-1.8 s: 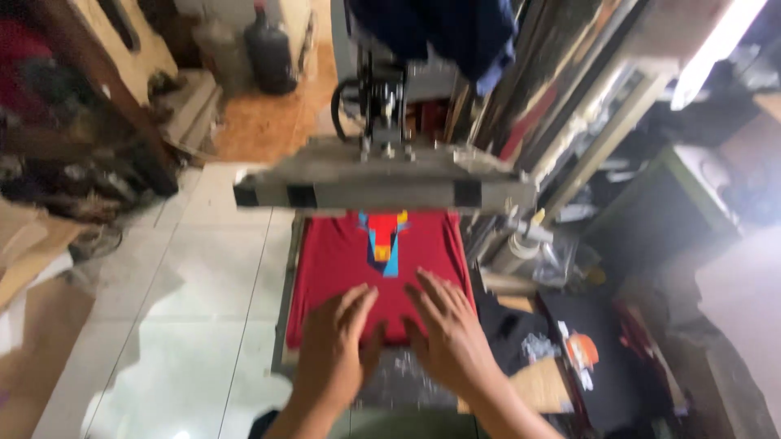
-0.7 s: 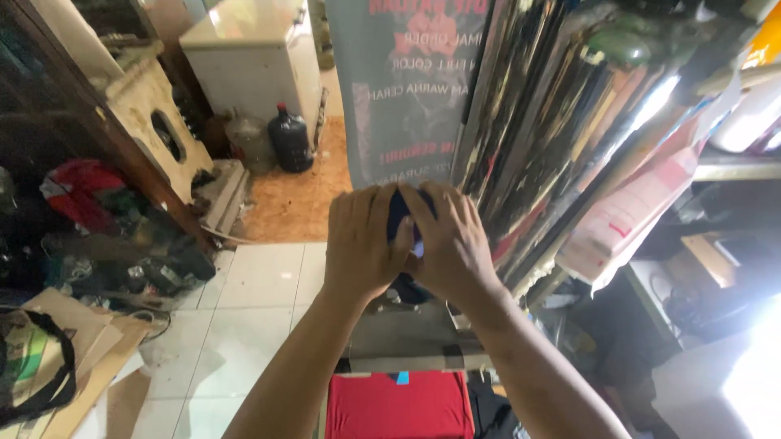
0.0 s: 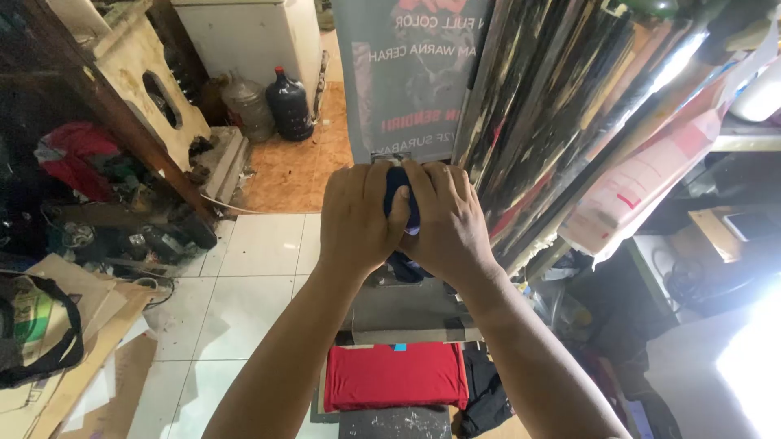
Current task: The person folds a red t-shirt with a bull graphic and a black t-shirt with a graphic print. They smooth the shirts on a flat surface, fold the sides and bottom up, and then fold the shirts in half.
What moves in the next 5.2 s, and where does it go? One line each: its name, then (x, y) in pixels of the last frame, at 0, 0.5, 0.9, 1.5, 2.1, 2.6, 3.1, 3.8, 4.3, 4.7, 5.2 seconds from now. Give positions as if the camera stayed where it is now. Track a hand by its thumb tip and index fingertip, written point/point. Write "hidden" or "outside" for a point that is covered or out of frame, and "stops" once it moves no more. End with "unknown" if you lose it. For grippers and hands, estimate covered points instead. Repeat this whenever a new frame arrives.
heat press top with cloth-wrapped handle: (403, 250) (398, 291) (399, 334) (397, 341) (399, 340) (398, 337) (396, 283) (403, 238) (404, 247) (400, 242) (393, 243)
left hand: (410, 186)/(391, 166) (409, 316)/(394, 283) (401, 418)/(397, 392) (397, 425)/(393, 403) (397, 426)/(392, 406) (402, 414)/(393, 387) (399, 320)/(389, 283) (398, 188)/(388, 158) (395, 190)/(379, 155) (392, 197)/(371, 157) (390, 357)/(393, 348)
right hand: (394, 215)/(404, 161) (413, 335)/(407, 288) (414, 410)/(408, 393) (409, 409)/(410, 407) (410, 409)/(412, 410) (409, 419)/(409, 388) (414, 321)/(409, 287) (411, 196)/(409, 155) (411, 196)/(413, 159) (412, 198)/(418, 160) (422, 350)/(418, 343)

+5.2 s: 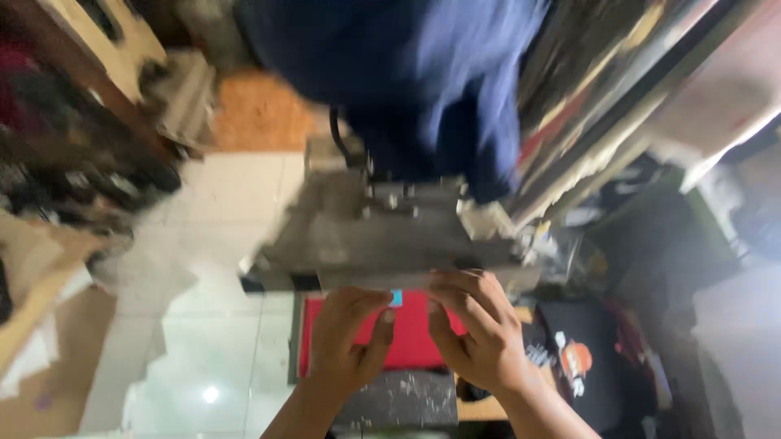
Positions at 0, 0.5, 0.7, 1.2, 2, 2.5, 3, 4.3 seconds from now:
red t-shirt with bull graphic: (409, 327) (409, 327) (409, 327) (395, 314) (394, 335) (396, 342) (397, 334) (397, 334)
sliding heat press platen with reddish pad: hidden (394, 319) (394, 319) (395, 310) (394, 335) (396, 346) stops
left hand: (386, 314)/(392, 301) (388, 353)/(383, 333) (354, 351)/(350, 336) (334, 345)/(312, 342) (335, 390)/(319, 393) (335, 410)/(317, 412) (388, 358)/(390, 334) (375, 350)/(360, 324)
right hand: (436, 303)/(430, 293) (397, 357)/(397, 340) (437, 347)/(438, 331) (457, 339)/(473, 336) (461, 380)/(478, 385) (462, 400)/(482, 407) (394, 369)/(397, 340) (422, 352)/(435, 326)

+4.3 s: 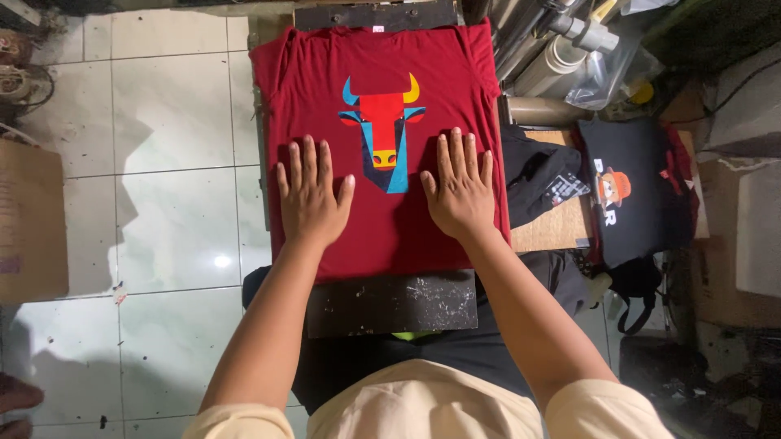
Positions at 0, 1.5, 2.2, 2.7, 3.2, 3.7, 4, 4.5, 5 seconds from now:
red t-shirt with bull graphic: (384, 152) (385, 155) (389, 148) (407, 151) (351, 170) (328, 181) (340, 188) (368, 137) (377, 142)
left hand: (352, 178)/(325, 142) (282, 172)/(271, 171) (257, 133)/(260, 134) (263, 152)/(272, 149) (187, 149)/(192, 144) (160, 181)/(163, 182) (132, 193)/(115, 193) (155, 103)/(122, 139) (278, 196)/(260, 183)
right hand: (423, 176)/(442, 139) (498, 164)/(507, 166) (512, 121)/(513, 127) (564, 125)/(574, 133) (501, 163)/(506, 161) (466, 164)/(468, 156) (553, 168)/(565, 155) (576, 88)/(619, 108) (490, 184)/(501, 171)

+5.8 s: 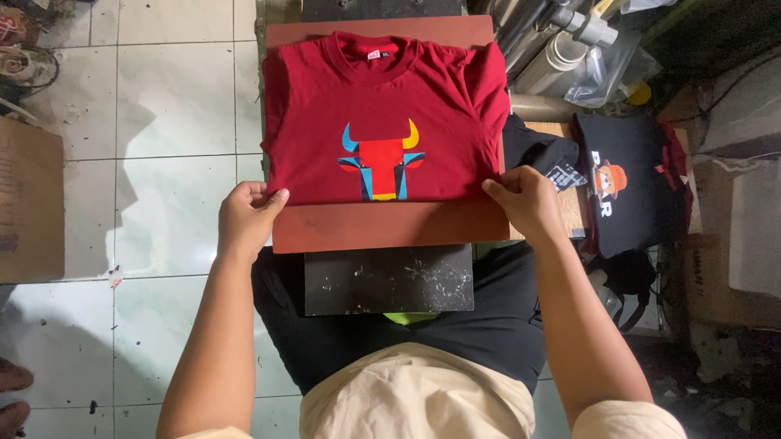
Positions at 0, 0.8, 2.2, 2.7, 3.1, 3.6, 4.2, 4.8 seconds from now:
red t-shirt with bull graphic: (383, 127) (386, 122) (386, 120) (383, 128) (385, 142) (386, 142) (386, 142) (395, 146)
left hand: (286, 192)/(272, 190) (243, 154)/(242, 172) (278, 189)/(267, 180) (275, 201)/(264, 188) (276, 219)/(266, 205) (371, 176)/(382, 140) (339, 197)/(320, 160) (391, 234)/(385, 200)
right hand: (487, 187)/(502, 182) (530, 151)/(529, 153) (498, 179)/(502, 185) (496, 181)/(500, 188) (504, 195)/(511, 203) (391, 178)/(388, 144) (435, 190)/(448, 150) (454, 204)/(462, 199)

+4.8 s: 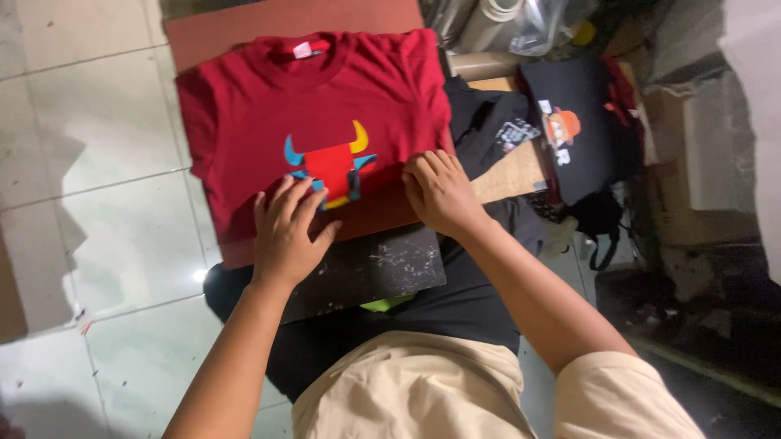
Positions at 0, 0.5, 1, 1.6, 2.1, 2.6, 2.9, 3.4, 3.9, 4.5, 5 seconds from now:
red t-shirt with bull graphic: (320, 132) (318, 115) (322, 110) (573, 110) (700, 55) (600, 107) (588, 117) stops
black t-shirt with red and white photo print: (491, 127) (491, 127) (491, 127) (491, 127) (491, 127) (491, 127) (491, 127) (499, 112) (511, 119) (378, 156) (343, 179)
left hand: (340, 224)/(326, 190) (301, 180)/(308, 159) (220, 180)/(230, 152) outside outside (513, 123)/(505, 114) (527, 116)/(531, 110) (480, 161)/(486, 156) (511, 140)/(497, 122) (302, 155)/(307, 120) (288, 163)/(296, 152)
right hand: (399, 181)/(406, 174) (359, 173)/(354, 149) (457, 149)/(452, 140) (726, 150)/(732, 142) (752, 154)/(752, 149) (564, 179)/(570, 174) (497, 147)/(491, 125) (561, 125)/(561, 106) (586, 74)/(589, 28) (398, 162)/(390, 101) (394, 175)/(389, 141)

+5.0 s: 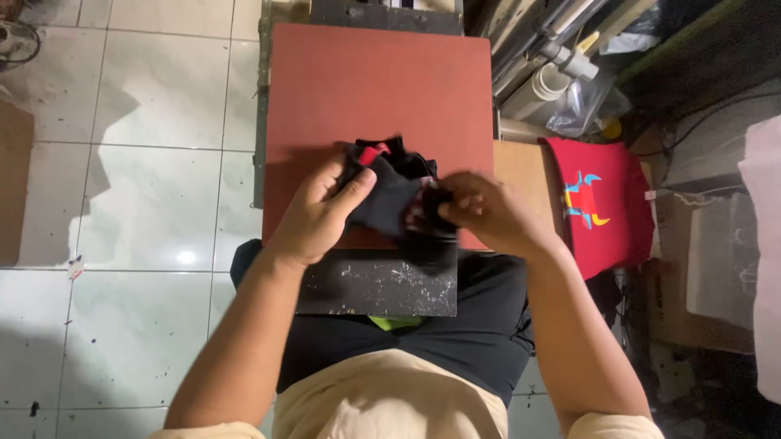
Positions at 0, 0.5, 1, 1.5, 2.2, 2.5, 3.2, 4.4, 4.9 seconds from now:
black t-shirt with red and white photo print: (397, 198) (385, 226) (387, 201) (400, 231) (372, 147) (372, 147) (380, 169) (381, 144) (381, 146)
left hand: (380, 168)/(384, 161) (360, 213)/(371, 206) (291, 147)/(290, 144) (286, 211)/(281, 214) (350, 201)/(317, 208) (315, 174)/(310, 174) (281, 168)/(272, 165) (313, 196)/(278, 183) (302, 213)/(281, 212)
right hand: (445, 205)/(447, 176) (429, 211)/(419, 189) (475, 210)/(485, 180) (513, 259)/(531, 240) (436, 197)/(454, 185) (462, 172)/(466, 174) (494, 170)/(494, 164) (459, 200)/(472, 182) (460, 217)/(481, 190)

